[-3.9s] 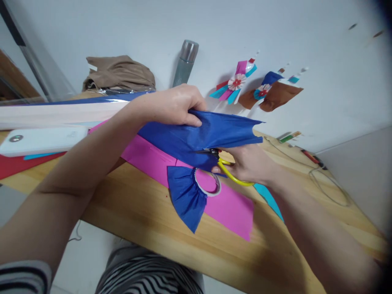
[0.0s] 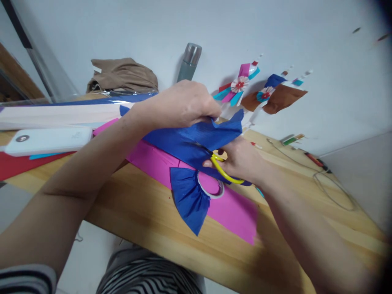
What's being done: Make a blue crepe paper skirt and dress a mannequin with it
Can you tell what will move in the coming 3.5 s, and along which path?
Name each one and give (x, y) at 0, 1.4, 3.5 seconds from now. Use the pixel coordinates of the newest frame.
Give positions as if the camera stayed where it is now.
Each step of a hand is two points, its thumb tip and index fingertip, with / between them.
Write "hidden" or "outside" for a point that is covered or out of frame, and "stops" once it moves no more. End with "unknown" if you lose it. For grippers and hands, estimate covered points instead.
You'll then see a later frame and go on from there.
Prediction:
scissors with red and yellow handles: (214, 157) (213, 156) (187, 144)
large blue crepe paper sheet: (190, 136) (189, 132) (199, 129)
right hand: (201, 158)/(206, 152) (199, 158)/(211, 159) (174, 152)/(181, 138)

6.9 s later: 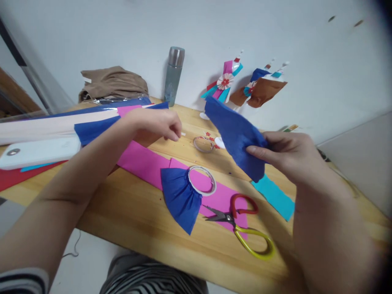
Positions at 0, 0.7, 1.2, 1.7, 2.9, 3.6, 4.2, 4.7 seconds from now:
short blue crepe paper strip: (238, 137) (235, 151) (231, 154) (233, 163) (252, 169) (261, 186) (248, 184) (268, 147)
pleated blue paper skirt on white tape ring: (183, 195) (183, 195) (183, 195) (183, 195) (196, 192) (206, 175) (202, 172) (200, 154)
left hand: (174, 138)/(175, 139) (206, 132)/(209, 109) (206, 122)/(200, 132) (212, 129)/(205, 141) (205, 174)/(199, 176) (208, 153)/(204, 155) (201, 149)/(197, 151) (196, 135)/(189, 137)
right hand: (242, 152)/(249, 154) (250, 166)/(249, 164) (259, 162)/(265, 163) (256, 169)/(248, 167) (258, 155)/(264, 151) (235, 157)/(241, 164) (230, 157)/(242, 165) (293, 119)/(306, 123)

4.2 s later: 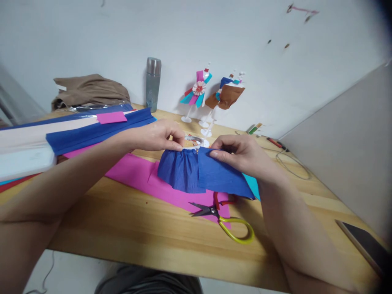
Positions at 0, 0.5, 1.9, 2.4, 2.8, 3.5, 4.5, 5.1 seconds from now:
short blue crepe paper strip: (222, 175) (234, 142) (263, 203) (210, 188) (208, 174) (217, 191) (215, 194) (207, 200)
pleated blue paper skirt on white tape ring: (182, 169) (178, 153) (160, 185) (160, 185) (160, 185) (161, 185) (177, 165) (180, 169)
left hand: (181, 149)/(178, 151) (175, 136)/(169, 139) (193, 163)/(192, 169) (194, 158)/(192, 162) (193, 145)/(191, 146) (174, 171)/(171, 169) (183, 150)/(180, 151) (187, 150)/(186, 153)
right hand: (205, 153)/(216, 159) (247, 117)/(258, 120) unknown

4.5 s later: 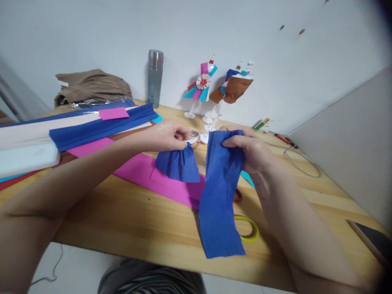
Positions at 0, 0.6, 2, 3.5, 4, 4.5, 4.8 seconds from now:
short blue crepe paper strip: (219, 192) (211, 198) (202, 181) stops
left hand: (186, 146)/(183, 148) (190, 146)/(189, 149) (196, 141)/(197, 144) (194, 141)/(192, 145) (196, 139)/(193, 144) (198, 140)/(196, 144) (198, 142)/(196, 146)
right hand: (219, 142)/(222, 141) (200, 142)/(208, 143) (204, 140)/(208, 145) stops

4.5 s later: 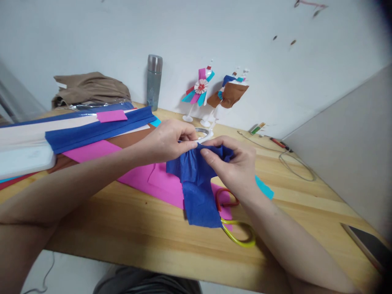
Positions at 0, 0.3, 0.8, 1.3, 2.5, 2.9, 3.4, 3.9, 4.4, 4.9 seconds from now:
right hand: (201, 149)/(200, 152) (202, 147)/(203, 151) (202, 144)/(211, 152) (201, 143)/(213, 151) (202, 147)/(203, 153) (200, 145)/(204, 151) (199, 143)/(209, 154) (201, 143)/(208, 154) (202, 146)/(207, 154) (201, 143)/(208, 151)

